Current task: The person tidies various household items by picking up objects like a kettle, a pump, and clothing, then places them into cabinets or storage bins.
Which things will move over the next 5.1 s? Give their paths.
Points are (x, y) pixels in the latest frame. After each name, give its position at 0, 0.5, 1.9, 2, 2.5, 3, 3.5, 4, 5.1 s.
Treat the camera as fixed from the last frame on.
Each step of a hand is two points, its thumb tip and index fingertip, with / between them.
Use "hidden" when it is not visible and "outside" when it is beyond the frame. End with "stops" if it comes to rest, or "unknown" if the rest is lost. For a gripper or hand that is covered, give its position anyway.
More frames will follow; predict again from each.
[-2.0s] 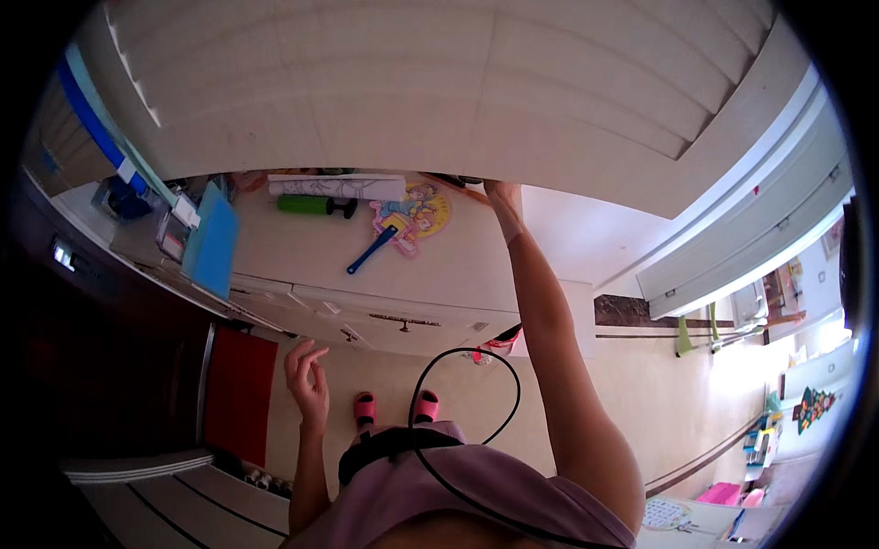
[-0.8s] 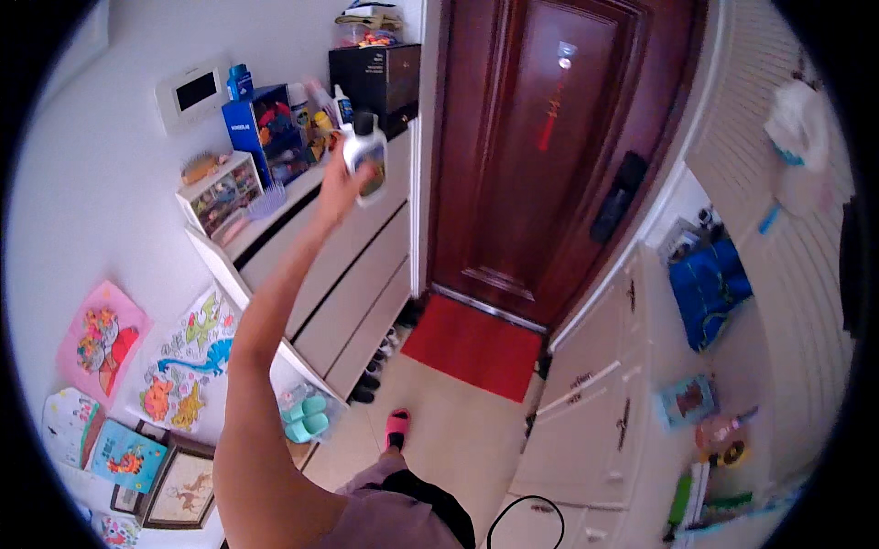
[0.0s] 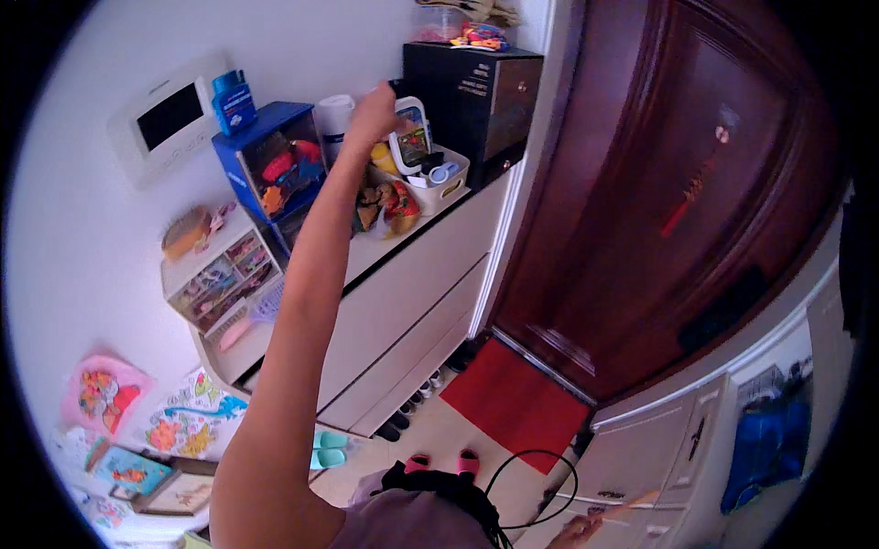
white bottle with black cap: (408, 135) hidden (465, 157) hidden hidden hidden hidden hidden hidden
long wooden stick: (625, 506) (591, 288) hidden hidden hidden hidden hidden hidden hidden
rolled white drawing paper: hidden hidden hidden hidden hidden hidden outside (677, 537) (679, 547)
left hand: (413, 120)/(397, 88) (462, 190)/(458, 158) unknown
right hand: (591, 518)/(597, 509) (561, 339)/(555, 327) (594, 417)/(582, 411) (615, 459)/(609, 453) unknown

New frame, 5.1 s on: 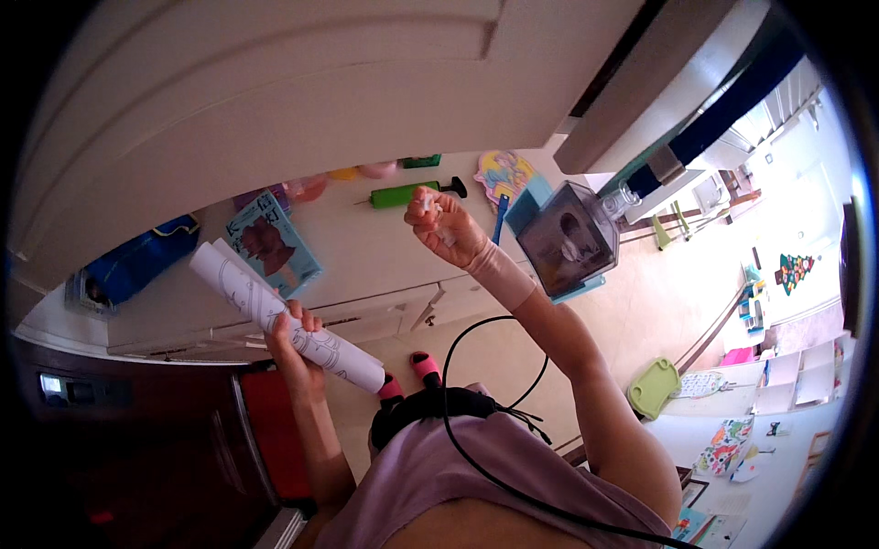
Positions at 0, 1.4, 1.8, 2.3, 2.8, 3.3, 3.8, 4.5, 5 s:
rolled white drawing paper: (286, 317) (382, 308) (486, 323) (528, 307) (550, 301) (563, 340) stops
cartoon hand fan with blue handle: (505, 181) (505, 181) (505, 181) (505, 181) (505, 181) (505, 181) (505, 181) (505, 181) (560, 185)
small cartoon spiral notebook: hidden (493, 188) (480, 187) (508, 190) (609, 214) (605, 252) (603, 275) (579, 269) (592, 270)
white drawer with metal handle: (529, 281) (529, 281) (529, 281) (529, 281) (530, 277) (539, 318) stops
left hand: (282, 316)/(277, 292) (395, 314)/(385, 289) (461, 336)/(468, 312) (503, 319)/(507, 298) (523, 314)/(529, 295) (538, 353)/(543, 333) stops
right hand: (427, 213)/(420, 198) (536, 201)/(556, 206) (473, 197)/(495, 177) (506, 189)/(506, 182) (605, 213)/(599, 214) (600, 244)/(586, 228) (595, 269)/(589, 249) (557, 261)/(561, 259) (542, 223)/(557, 222)

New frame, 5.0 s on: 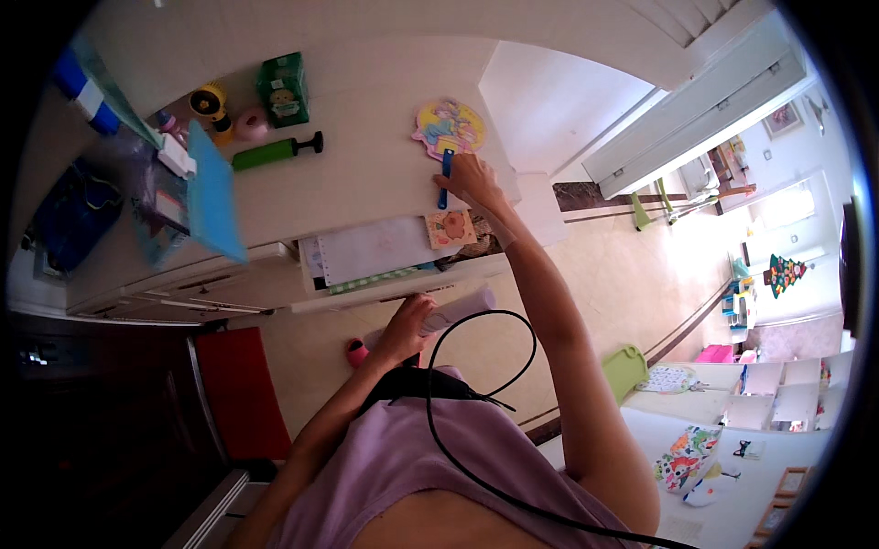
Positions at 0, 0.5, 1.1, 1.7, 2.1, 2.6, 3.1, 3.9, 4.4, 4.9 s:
rolled white drawing paper: (434, 318) (433, 319) (432, 316) (429, 314) (425, 310) (421, 308) (289, 337) (164, 402) (145, 429) (126, 452)
green hand pump: (272, 152) (272, 152) (272, 152) (272, 152) (272, 152) (272, 152) (285, 175) (170, 392) (149, 419) (204, 517)
cartoon hand fan with blue handle: (449, 133) (390, 243) (388, 250) (379, 239) (391, 252) hidden hidden hidden hidden hidden
white louvered cabinet door: (467, 16) (467, 16) (467, 16) (467, 16) (467, 16) (467, 16) (467, 16) outside outside (822, 214)
left hand: (434, 334)/(434, 308) (434, 333)/(435, 308) (437, 328)/(434, 306) (432, 326)/(431, 303) (431, 320)/(429, 295) (421, 321)/(429, 291) (311, 352)/(302, 340) (176, 399)/(157, 367) (147, 432)/(151, 388) (200, 534)/(149, 383)
right hand: (438, 179)/(460, 179) (482, 243)/(457, 227) (455, 246)/(455, 231) (442, 219)/(450, 213) (558, 223)/(549, 232) (525, 233)/(513, 233) (293, 183)/(298, 165) (380, 141)/(332, 71) (562, 303)/(523, 288) (686, 423)/(676, 435)

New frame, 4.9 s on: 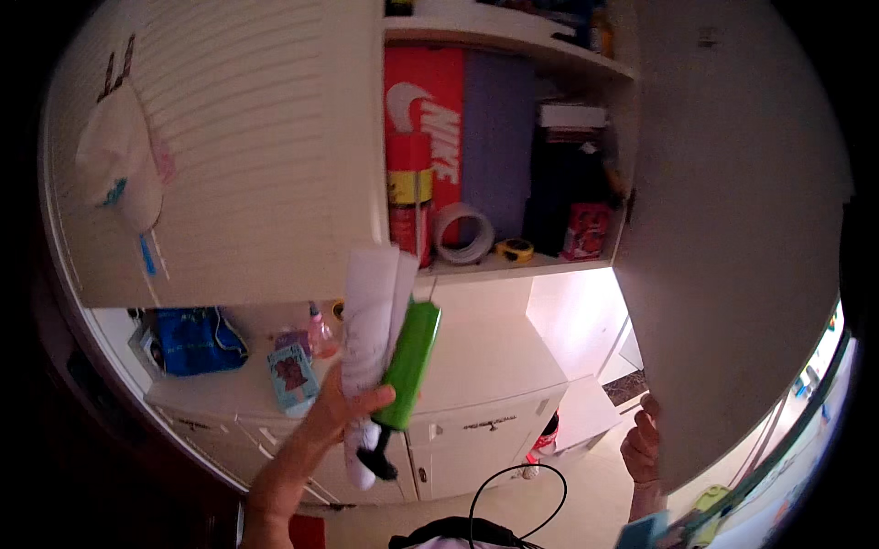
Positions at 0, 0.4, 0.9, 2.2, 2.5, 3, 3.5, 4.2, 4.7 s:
rolled white drawing paper: (371, 357) (460, 176) (537, 164) (401, 239) (403, 236) (395, 256) (410, 245) (411, 339) (424, 363)
green hand pump: (405, 377) (510, 164) (605, 155) outside outside outside outside hidden hidden
white louvered cabinet door: (728, 233) (733, 230) (737, 165) (737, 165) (737, 165) (737, 165) (737, 165) (737, 165) (711, 269)
left hand: (393, 388)/(395, 345) (509, 170)/(494, 165) (576, 159)/(556, 151) (430, 275)/(421, 265) (430, 274)/(426, 268) (425, 281)/(418, 277) (433, 273)/(421, 265) (422, 367)/(414, 350) (418, 385)/(409, 371)
right hand: (670, 405)/(658, 406) (700, 404)/(679, 387) (588, 199)/(613, 160) outside outside outside outside (603, 334)/(601, 329) (723, 378)/(733, 359)

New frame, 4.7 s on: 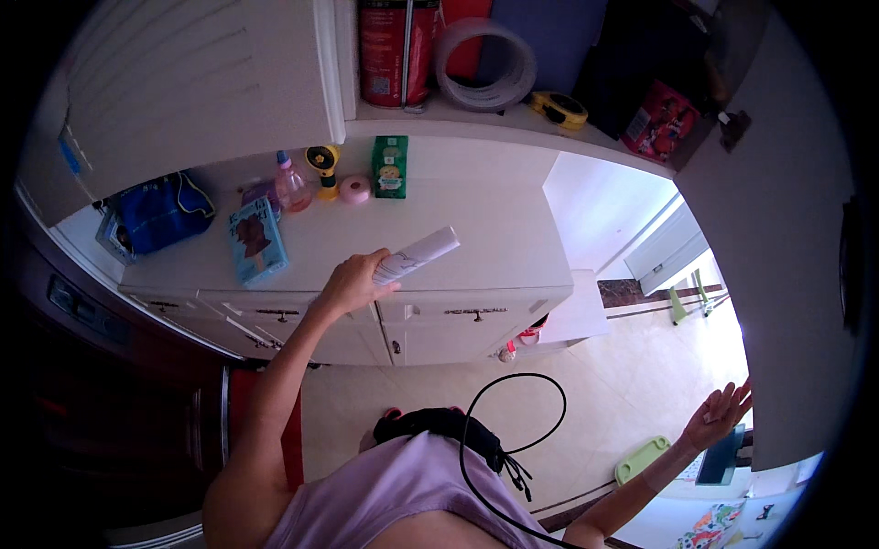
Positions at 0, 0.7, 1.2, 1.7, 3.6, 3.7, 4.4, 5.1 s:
rolled white drawing paper: (409, 258) (431, 329) (333, 302) (302, 272) (533, 310) (534, 309) (558, 318) (538, 313)
white louvered cabinet door: (783, 274) (784, 311) (658, 85) (581, 15) (502, 89) stops
light blue illustrated box: (255, 240) (255, 240) (255, 240) (255, 240) (219, 192) (219, 192) (264, 188) (256, 180)
left hand: (399, 288)/(390, 266) (432, 374)/(445, 311) (383, 382)/(385, 350) (339, 311)/(343, 277) (240, 194)/(198, 189) (241, 191)/(197, 186) (272, 207)/(240, 182) (260, 223)/(263, 205)
right hand: (741, 399)/(757, 383) (676, 407)/(683, 361) (568, 238)/(562, 211) (524, 140)/(503, 150) (518, 356)/(530, 339) (519, 356)/(531, 338) (536, 363)/(545, 347) (521, 359)/(529, 344)

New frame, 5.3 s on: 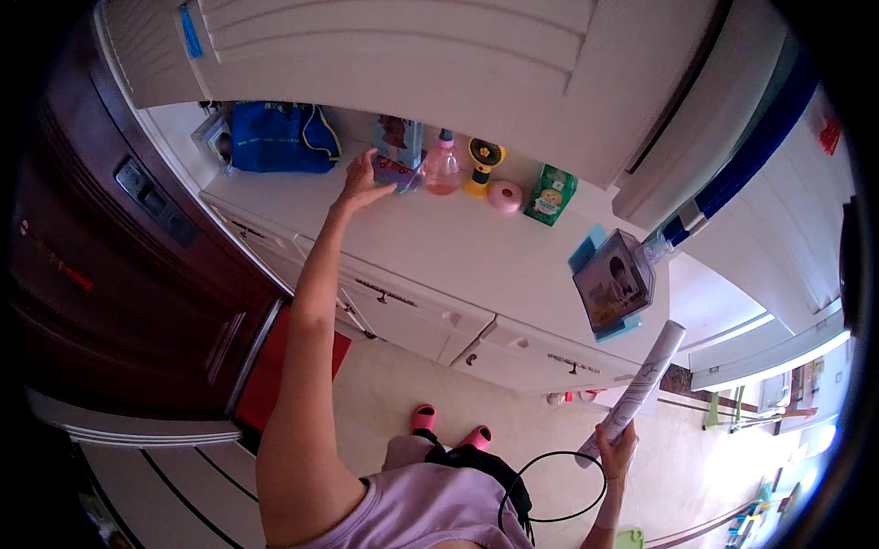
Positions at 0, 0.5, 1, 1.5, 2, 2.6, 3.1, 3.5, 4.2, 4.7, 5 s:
rolled white drawing paper: (635, 393) (635, 410) (652, 426) (649, 410) (647, 432) (647, 449) (646, 410) (644, 403) (649, 400) (668, 459) (665, 455)
light blue illustrated box: (398, 140) (403, 141) (299, 184) (288, 198) stops
stack of small purple books: (398, 174) (398, 174) (398, 174) (408, 164) (400, 168) (388, 162) (426, 211) (444, 226) (543, 248) (527, 244) (527, 244)
left hand: (394, 187)/(385, 152) (416, 133)/(378, 101) (306, 203)/(300, 155) (423, 189)/(404, 140) (408, 189)/(394, 142) (399, 180)/(371, 138) (453, 238)/(389, 183) (461, 253)/(418, 194) (533, 281)/(549, 220) (407, 224)/(404, 202) (449, 268)/(456, 255)
right hand: (599, 429)/(612, 416) (599, 443)/(613, 429) (613, 452)/(628, 439) (612, 439)/(627, 425) (608, 456)/(623, 443) (607, 468)/(623, 458) (604, 440)/(619, 427) (603, 432)/(617, 419) (607, 431)/(622, 415) (631, 470)/(644, 460) (629, 472)/(636, 469)

